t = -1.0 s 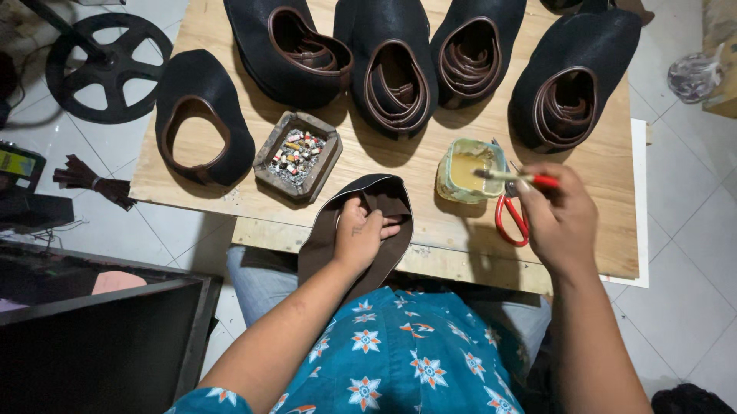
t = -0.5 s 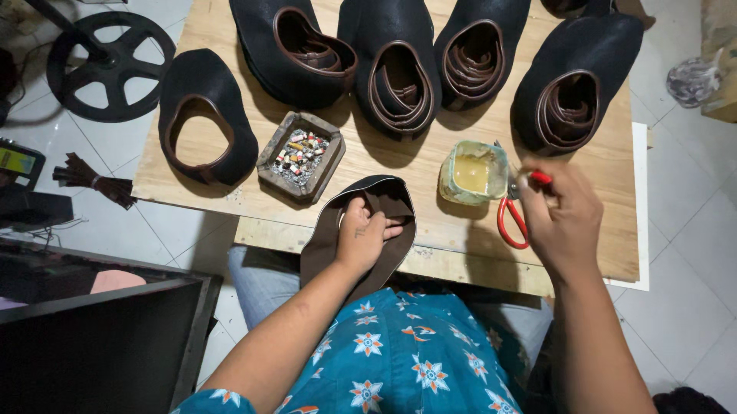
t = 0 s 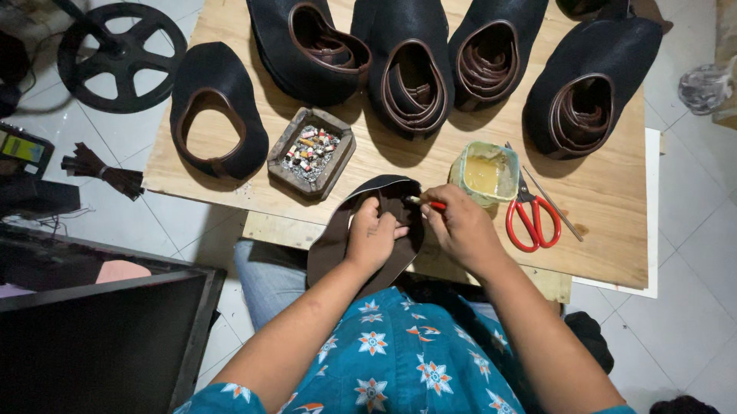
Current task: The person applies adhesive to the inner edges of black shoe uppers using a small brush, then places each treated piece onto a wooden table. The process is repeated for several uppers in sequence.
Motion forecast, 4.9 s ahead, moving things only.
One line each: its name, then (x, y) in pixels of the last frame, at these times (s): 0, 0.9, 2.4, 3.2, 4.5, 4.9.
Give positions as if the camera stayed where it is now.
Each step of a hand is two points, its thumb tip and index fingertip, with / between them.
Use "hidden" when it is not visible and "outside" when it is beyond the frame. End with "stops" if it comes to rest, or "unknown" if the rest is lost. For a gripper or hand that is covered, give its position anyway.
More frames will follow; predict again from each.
small red-handled glue brush: (426, 204) (452, 220) (415, 201) (410, 204) (426, 218) (419, 228)
left hand: (394, 212)/(394, 207) (391, 215)/(392, 208) (391, 221)/(394, 200) (394, 218)/(400, 190) (376, 204)/(373, 209) (369, 202)/(367, 207)
right hand: (425, 210)/(428, 198) (466, 218)/(463, 209) (415, 210)/(413, 197) (411, 213)/(412, 200) (430, 220)/(434, 211) (418, 229)/(418, 223)

